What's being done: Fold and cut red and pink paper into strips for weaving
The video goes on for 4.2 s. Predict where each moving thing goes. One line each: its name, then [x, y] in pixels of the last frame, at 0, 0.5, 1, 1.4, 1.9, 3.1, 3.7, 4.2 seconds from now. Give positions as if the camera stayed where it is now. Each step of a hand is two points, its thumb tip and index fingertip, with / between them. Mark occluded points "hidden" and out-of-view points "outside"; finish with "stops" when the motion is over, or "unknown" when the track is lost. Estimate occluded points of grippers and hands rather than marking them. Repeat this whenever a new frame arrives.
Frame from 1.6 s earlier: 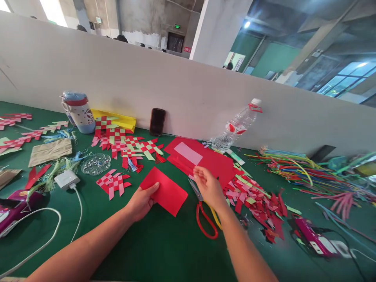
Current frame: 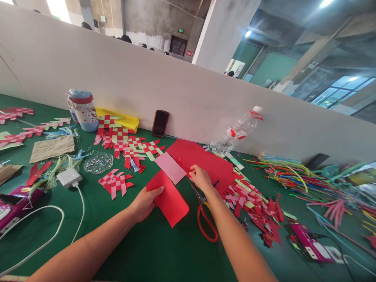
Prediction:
pink paper strip: [200, 185] [200, 185] [197, 183] [196, 183] [197, 172] [178, 179] stops
red paper strip: hidden [190, 169] [194, 177] [193, 178] [196, 163] [173, 166] stops
right hand: [188, 173]/[191, 169] [199, 173]/[200, 169] [198, 186]/[200, 183] [198, 186]/[200, 182] [196, 175]/[197, 172] [196, 157]/[198, 154] [200, 153]/[202, 150] [180, 168]/[181, 160]

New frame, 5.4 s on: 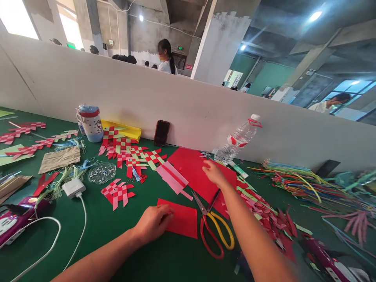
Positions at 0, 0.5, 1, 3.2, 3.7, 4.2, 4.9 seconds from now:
small red paper rectangle: [177, 219] [178, 216] [178, 216] [177, 217] [174, 214] [160, 256] [159, 276]
small blue woven paper piece: [205, 155] hidden hidden [173, 149] stops
left hand: [172, 215]/[176, 215] [169, 214]/[174, 216] [169, 213]/[174, 215] [170, 212]/[173, 215] [166, 244]/[169, 218] outside/[145, 272] outside

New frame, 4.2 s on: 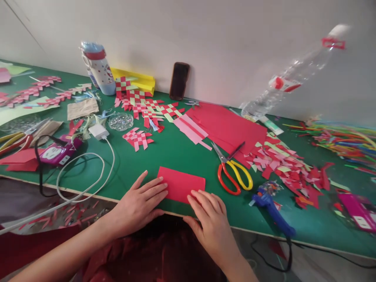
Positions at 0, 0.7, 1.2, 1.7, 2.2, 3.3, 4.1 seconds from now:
small red paper rectangle: [181, 186] [181, 198] [181, 196] [183, 188] stops
left hand: [162, 208]/[169, 194] [161, 207]/[165, 208] [168, 202]/[163, 205] [169, 195]/[164, 197] [168, 193]/[164, 196] [166, 188]/[161, 191] [160, 183]/[167, 183]
right hand: [188, 213]/[187, 196] [196, 215]/[192, 212] [195, 208]/[196, 213] [200, 202]/[199, 209] [205, 201]/[206, 209] [197, 198]/[203, 209] [198, 198]/[204, 208]

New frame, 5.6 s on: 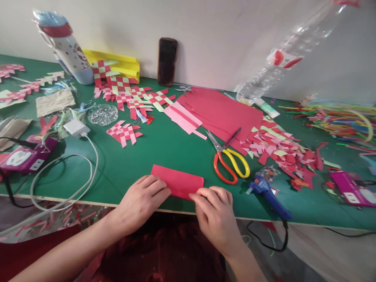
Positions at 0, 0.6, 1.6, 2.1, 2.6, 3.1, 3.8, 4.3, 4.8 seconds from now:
left hand: [166, 195]/[171, 193] [168, 194]/[172, 191] [160, 191]/[163, 193] [171, 194]/[173, 195] [165, 194]/[166, 196] [168, 186]/[162, 189] [163, 180]/[160, 187] [160, 181]/[157, 187] [159, 181]/[158, 185]
right hand: [198, 200]/[190, 197] [186, 200]/[183, 194] [190, 201]/[189, 200] [185, 201]/[184, 197] [193, 203]/[190, 200] [198, 196]/[198, 200] [199, 192]/[199, 197] stops

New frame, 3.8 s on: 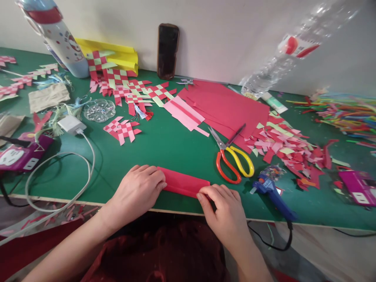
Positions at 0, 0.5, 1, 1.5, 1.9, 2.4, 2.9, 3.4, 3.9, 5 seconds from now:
left hand: [163, 180]/[160, 187] [160, 180]/[157, 186] [159, 180]/[157, 184] [167, 195]/[173, 192] [173, 192]/[172, 192] [170, 191]/[172, 183] [163, 200]/[163, 201] [169, 225]/[177, 196] [172, 223]/[175, 190] [157, 189]/[154, 193]
right hand: [201, 193]/[200, 197] [200, 191]/[201, 195] [200, 191]/[201, 195] [201, 191]/[201, 193] [209, 194]/[207, 195] [201, 199]/[196, 193] [200, 203]/[194, 203] [171, 222]/[177, 193] [222, 208]/[232, 189] [209, 198]/[212, 201]

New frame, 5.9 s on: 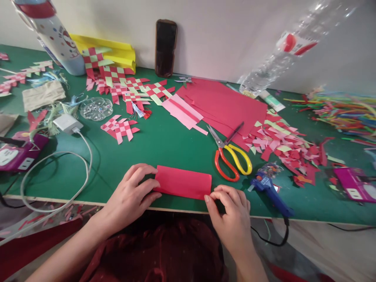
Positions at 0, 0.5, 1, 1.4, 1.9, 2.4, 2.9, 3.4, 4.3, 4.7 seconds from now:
left hand: [158, 189]/[158, 188] [160, 185]/[154, 188] [159, 184]/[153, 189] [158, 183]/[159, 179] [170, 207]/[181, 198] [175, 222]/[178, 196] [172, 226]/[178, 196] [165, 217]/[170, 194] [169, 213]/[179, 198] [175, 216]/[181, 196]
right hand: [208, 195]/[211, 200] [208, 197]/[209, 200] [207, 195]/[210, 200] [206, 195]/[210, 199] [206, 196]/[210, 200] [207, 195]/[210, 199] [221, 205]/[216, 199] [193, 210]/[185, 198] [194, 209]/[186, 198] [190, 211]/[185, 197]

